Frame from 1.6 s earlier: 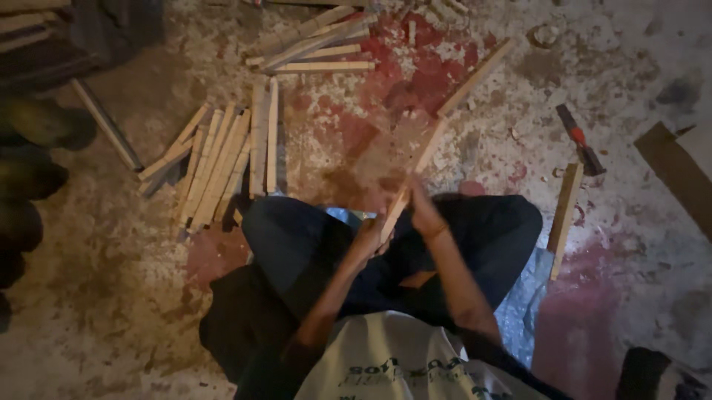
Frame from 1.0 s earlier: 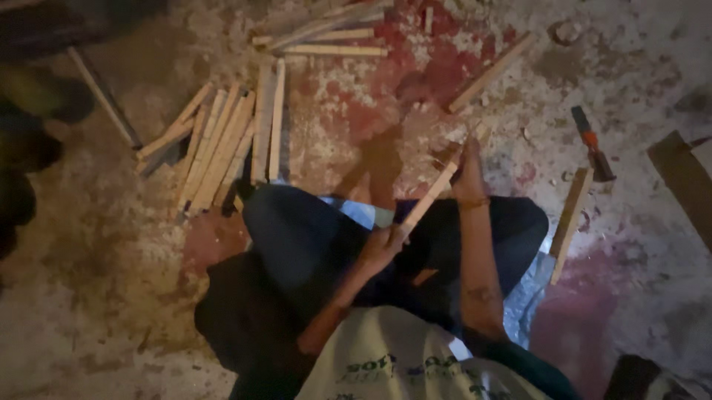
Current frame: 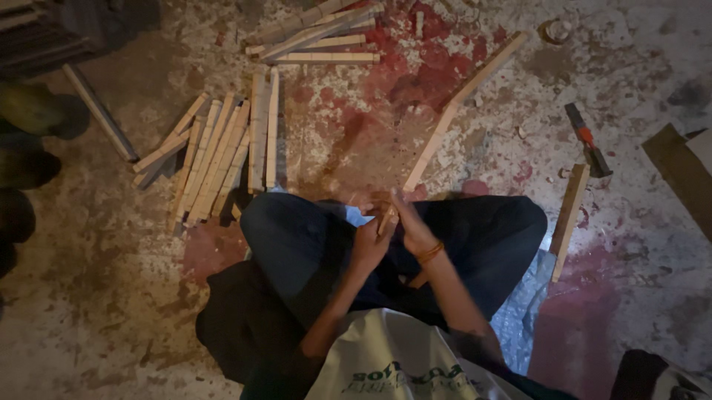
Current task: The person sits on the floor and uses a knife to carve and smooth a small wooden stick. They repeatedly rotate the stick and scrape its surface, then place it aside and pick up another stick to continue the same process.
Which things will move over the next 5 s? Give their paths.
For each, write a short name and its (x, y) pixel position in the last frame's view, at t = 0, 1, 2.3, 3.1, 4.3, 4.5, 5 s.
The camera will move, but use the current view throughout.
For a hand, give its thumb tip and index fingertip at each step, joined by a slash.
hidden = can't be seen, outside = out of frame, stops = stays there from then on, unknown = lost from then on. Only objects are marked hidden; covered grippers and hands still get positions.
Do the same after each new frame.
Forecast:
light wooden stick: (419, 169) (421, 175) (417, 155) (423, 143) (416, 152) (410, 156) (409, 165)
small piece of sandpaper: (382, 201) (412, 173) (391, 193) (425, 128) (400, 185) (392, 183) (370, 188)
left hand: (394, 220)/(390, 225) (392, 224)/(383, 228) (391, 206)/(386, 209) (400, 201)/(389, 200) (386, 200)/(385, 204) (382, 199)/(381, 201) (372, 197)/(371, 201)
right hand: (394, 190)/(372, 195) (425, 158)/(401, 157) (408, 184)/(388, 184) (438, 121)/(423, 118) (410, 174)/(417, 159) (403, 203)/(395, 185) (390, 206)/(382, 189)

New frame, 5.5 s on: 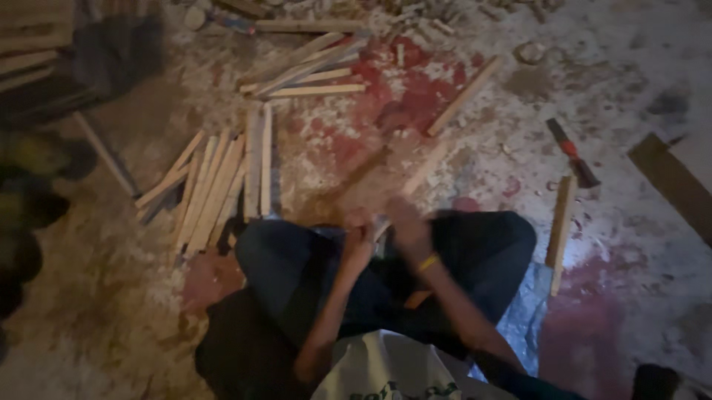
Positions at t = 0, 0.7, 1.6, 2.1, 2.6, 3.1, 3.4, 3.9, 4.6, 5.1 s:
light wooden stick: (412, 186) (406, 183) (423, 183) (433, 184) (426, 192) (443, 199) (430, 195) (437, 196) (432, 193) (285, 158)
small piece of sandpaper: (384, 203) (384, 200) (422, 205) (463, 163) (452, 173) (470, 190) (424, 219) (459, 194) (449, 208) (531, 148)
left hand: (372, 215)/(375, 231) (362, 220)/(373, 245) (384, 226)/(387, 239) (394, 224)/(392, 239) (384, 235)/(379, 245) (397, 230)/(395, 250) (392, 226)/(398, 255) (386, 231)/(391, 258) (379, 228)/(388, 255) (272, 207)/(282, 224)
right hand: (395, 220)/(390, 205) (390, 217)/(383, 201) (424, 190)/(415, 179) (463, 170)/(449, 158) (467, 154)/(445, 142) (489, 168)/(471, 158) (436, 199)/(420, 196) (470, 175)/(453, 169) (448, 196)/(438, 184) (543, 152)/(534, 141)

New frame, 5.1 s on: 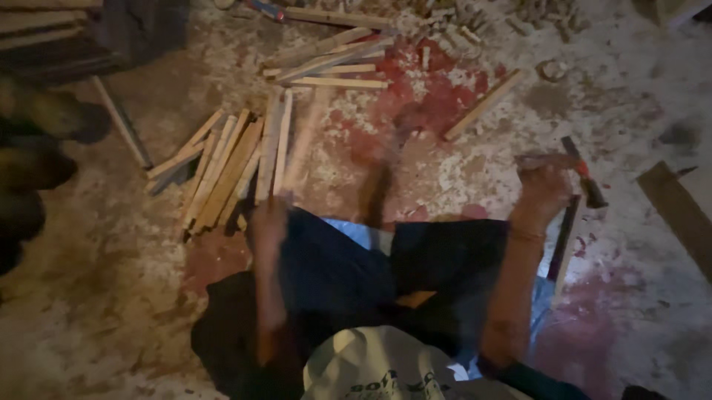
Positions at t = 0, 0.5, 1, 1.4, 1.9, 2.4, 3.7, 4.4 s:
light wooden stick: (304, 144) (238, 157) (242, 152) (243, 150) (253, 148) stops
greyish wooden stick: (333, 60) (333, 60) (333, 60) (333, 60) (333, 60) (333, 60) (378, 119) (368, 198)
small piece of sandpaper: (543, 163) (460, 220) (437, 223) (432, 221) (440, 223) (415, 243) (410, 239) (377, 210)
left hand: (279, 194)/(287, 212) (235, 189)/(216, 194) (240, 192)/(226, 191) (231, 187)/(226, 184) (260, 158)/(252, 144) (299, 102)/(296, 88) (344, 155)/(334, 133) (346, 206)/(345, 187)
right hand: (554, 169)/(546, 157) (464, 223)/(456, 226) (443, 225)/(440, 223) (441, 222)/(438, 223) (447, 223)/(444, 220) (420, 244)/(422, 238) (408, 244)/(413, 236) (381, 207)/(381, 201)

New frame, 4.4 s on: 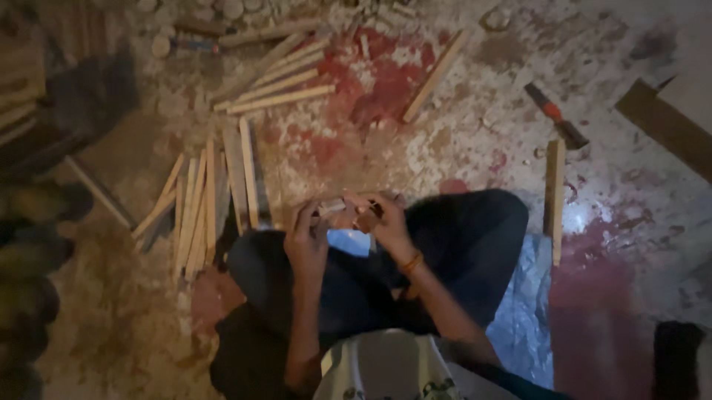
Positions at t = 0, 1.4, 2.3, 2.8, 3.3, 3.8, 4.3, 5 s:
greyish wooden stick: (330, 208) (348, 214) (347, 212) (353, 219) (340, 221) (337, 218) (348, 208) (353, 212)
small piece of sandpaper: (358, 211) (371, 215) (387, 209) (356, 208) (347, 213) (348, 209) (371, 212) (385, 215)
left hand: (323, 217)/(316, 200) (330, 230)/(323, 214) (341, 225)/(331, 211) (355, 227)/(347, 212) (339, 232)/(329, 221) (344, 224)/(335, 214) (339, 220)/(330, 208) (343, 227)/(331, 217)
right hand: (362, 207)/(360, 202) (377, 226)/(367, 196) (393, 196)/(383, 194) (372, 229)/(360, 209) (369, 233)/(355, 216) (373, 228)/(357, 211) (382, 209)/(372, 190) (392, 216)/(383, 197)

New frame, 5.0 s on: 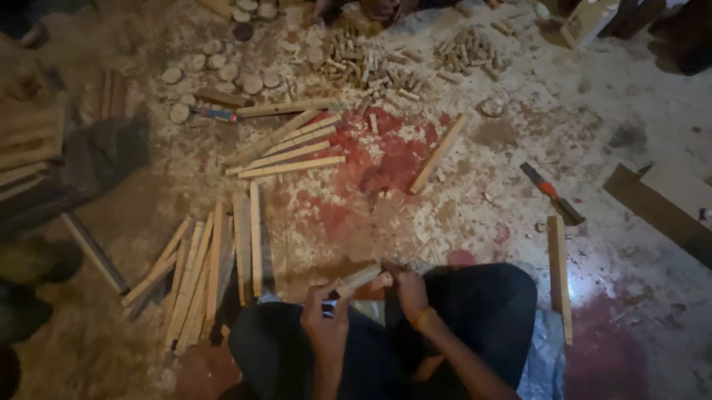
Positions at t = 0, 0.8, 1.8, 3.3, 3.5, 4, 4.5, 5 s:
greyish wooden stick: (358, 280) (365, 275) (373, 278) (364, 276) (361, 290) (360, 290) (367, 279) (359, 280)
small piece of sandpaper: (383, 279) (383, 284) (388, 270) (348, 270) (350, 280) (382, 270) (352, 283) (365, 275)
left hand: (345, 294)/(334, 283) (356, 285)/(348, 274) (369, 285)/(360, 273) (346, 301)/(335, 285) (356, 309)/(344, 293) (341, 317)/(334, 301) (347, 307)/(342, 291) (333, 307)/(331, 290)
right hand: (390, 279)/(381, 260) (390, 286)/(385, 262) (387, 277)/(381, 259) (363, 307)/(359, 277) (372, 303)/(361, 282) (386, 275)/(385, 252) (378, 311)/(359, 282) (378, 289)/(364, 269)

